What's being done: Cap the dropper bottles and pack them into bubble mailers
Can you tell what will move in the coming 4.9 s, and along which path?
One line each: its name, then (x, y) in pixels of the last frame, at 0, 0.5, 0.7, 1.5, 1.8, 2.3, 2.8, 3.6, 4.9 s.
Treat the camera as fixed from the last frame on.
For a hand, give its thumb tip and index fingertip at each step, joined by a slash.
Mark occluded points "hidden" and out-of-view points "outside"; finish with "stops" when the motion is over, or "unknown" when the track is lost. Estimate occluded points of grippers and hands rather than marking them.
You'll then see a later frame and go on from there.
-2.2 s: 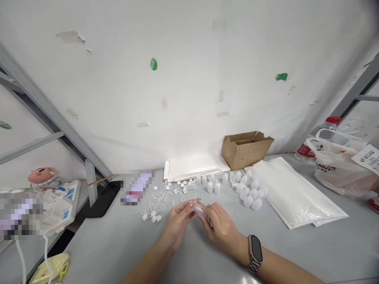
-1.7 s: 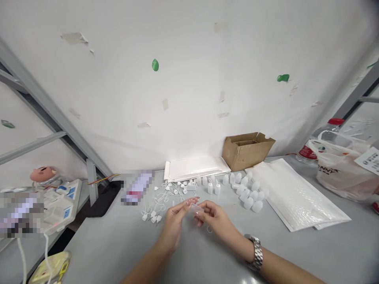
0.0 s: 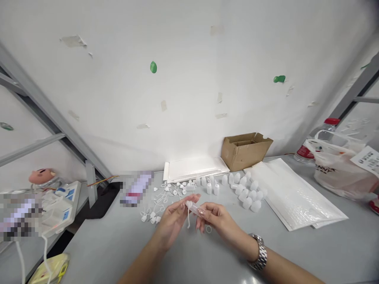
translucent dropper bottle: (197, 210) (197, 216) (197, 214) (200, 209) (199, 210) (198, 218) (193, 215) (196, 213) (199, 204)
left hand: (184, 202)/(194, 197) (192, 208)/(198, 210) (194, 210)/(201, 208) (196, 213)/(196, 197) (184, 202)/(194, 198) (194, 207)/(196, 207) (183, 200)/(193, 201) (186, 202)/(194, 200) (163, 192)/(169, 189)
right hand: (199, 211)/(197, 218) (199, 211)/(197, 222) (200, 210)/(197, 221) (197, 214)/(199, 213) (199, 216)/(198, 213) (199, 222)/(193, 218) (193, 220)/(194, 220) (196, 219)/(197, 221) (202, 206)/(202, 211)

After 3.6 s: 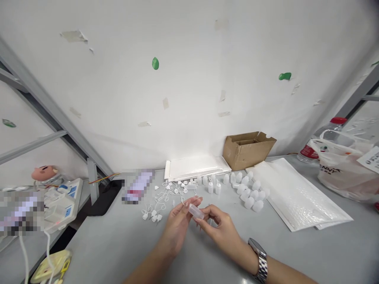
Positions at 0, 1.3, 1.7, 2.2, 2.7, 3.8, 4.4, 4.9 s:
translucent dropper bottle: (197, 212) (200, 203) (200, 203) (198, 207) (199, 209) (197, 211) (196, 212) (197, 207)
white dropper cap with tether: hidden hidden (165, 190) (173, 192) (189, 203) (190, 205) (189, 206) (190, 200)
left hand: (188, 201)/(195, 199) (164, 191)/(170, 187) (164, 191)/(168, 189) (174, 192)/(177, 189) (187, 199)/(189, 197) (188, 199)/(188, 202) (190, 201)/(186, 204) (190, 201)/(192, 202)
right hand: (197, 218)/(198, 220) (204, 206)/(204, 210) (203, 206)/(203, 211) (201, 212)/(201, 211) (200, 213)/(202, 214) (199, 214)/(201, 222) (199, 213)/(201, 222) (202, 206)/(200, 219)

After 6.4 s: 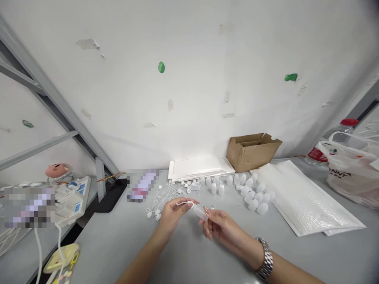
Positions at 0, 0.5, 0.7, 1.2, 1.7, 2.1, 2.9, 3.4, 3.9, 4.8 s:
translucent dropper bottle: (200, 212) (203, 208) (201, 206) (200, 208) (200, 211) (202, 216) (208, 198) (208, 203) (205, 208) (205, 208)
white dropper cap with tether: (192, 205) (194, 204) (193, 203) (191, 203) (192, 206) (194, 208) (200, 194) (198, 204) (197, 209) (197, 210)
left hand: (191, 203)/(194, 203) (193, 202)/(198, 201) (192, 201)/(196, 199) (191, 201)/(195, 197) (191, 201)/(196, 202) (194, 206)/(200, 211) (191, 198)/(200, 201) (193, 204)/(194, 204) stops
right hand: (205, 209)/(204, 227) (209, 201)/(205, 226) (205, 205)/(203, 210) (202, 211)/(202, 212) (200, 213)/(200, 215) (205, 214)/(206, 226) (210, 201)/(210, 199) (215, 198)/(212, 201) (212, 202)/(209, 208) (211, 203)/(208, 208)

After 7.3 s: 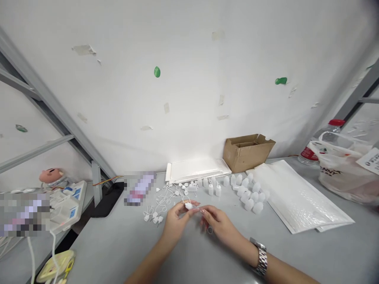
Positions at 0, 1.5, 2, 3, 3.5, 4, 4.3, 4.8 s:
translucent dropper bottle: (198, 210) (190, 204) stops
white dropper cap with tether: (188, 206) (191, 198) stops
translucent dropper bottle: (211, 190) (207, 186) (199, 197) (192, 212) (194, 213) (194, 216) stops
white dropper cap with tether: hidden (170, 196) (166, 196) (185, 204) (186, 205) (187, 208) stops
left hand: (197, 209)/(198, 205) (172, 195)/(175, 196) (166, 188)/(169, 190) (187, 202)/(188, 199) (188, 202)/(192, 204) (188, 203)/(194, 205) stops
right hand: (202, 208)/(197, 214) (199, 188)/(200, 185) (201, 204)/(200, 202) (192, 217)/(190, 219) (192, 217)/(191, 221) (195, 223)/(191, 217) (195, 224)/(190, 216) (192, 215)/(194, 229)

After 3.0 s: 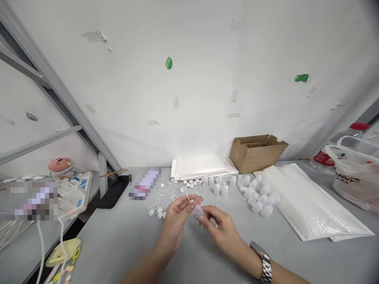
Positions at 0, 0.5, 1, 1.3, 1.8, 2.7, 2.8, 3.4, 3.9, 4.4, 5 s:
left hand: (195, 201)/(195, 198) (196, 201)/(200, 203) (196, 202)/(202, 205) (197, 205)/(201, 205) (196, 205)/(198, 204) (190, 196)/(199, 196) (192, 197)/(199, 198) (192, 200)/(198, 202) (196, 204)/(205, 209) (189, 200)/(195, 201) (203, 211)/(209, 208)
right hand: (199, 216)/(197, 218) (199, 216)/(197, 219) (202, 222)/(198, 216) (202, 223)/(197, 215) (200, 214)/(201, 229) (203, 211)/(202, 227) (204, 211)/(202, 227) (201, 213)/(198, 216) (205, 212)/(206, 228) (203, 212)/(199, 222) (206, 213)/(201, 224)

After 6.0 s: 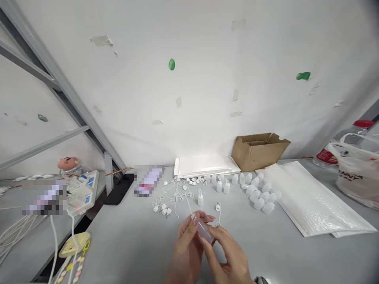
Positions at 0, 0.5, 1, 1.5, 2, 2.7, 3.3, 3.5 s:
left hand: (197, 216)/(203, 217) (193, 213)/(198, 211) (192, 211)/(200, 218) (194, 218)/(196, 210) (193, 215)/(189, 209) (188, 208)/(201, 209) (196, 216)/(206, 221) (196, 217)/(210, 223)
right hand: (207, 241)/(204, 230) (202, 238)/(198, 226) (201, 238)/(196, 229) (201, 237)/(196, 231) (201, 236)/(199, 232) (201, 230)/(199, 237) (204, 233)/(201, 241) (204, 232)/(201, 239)

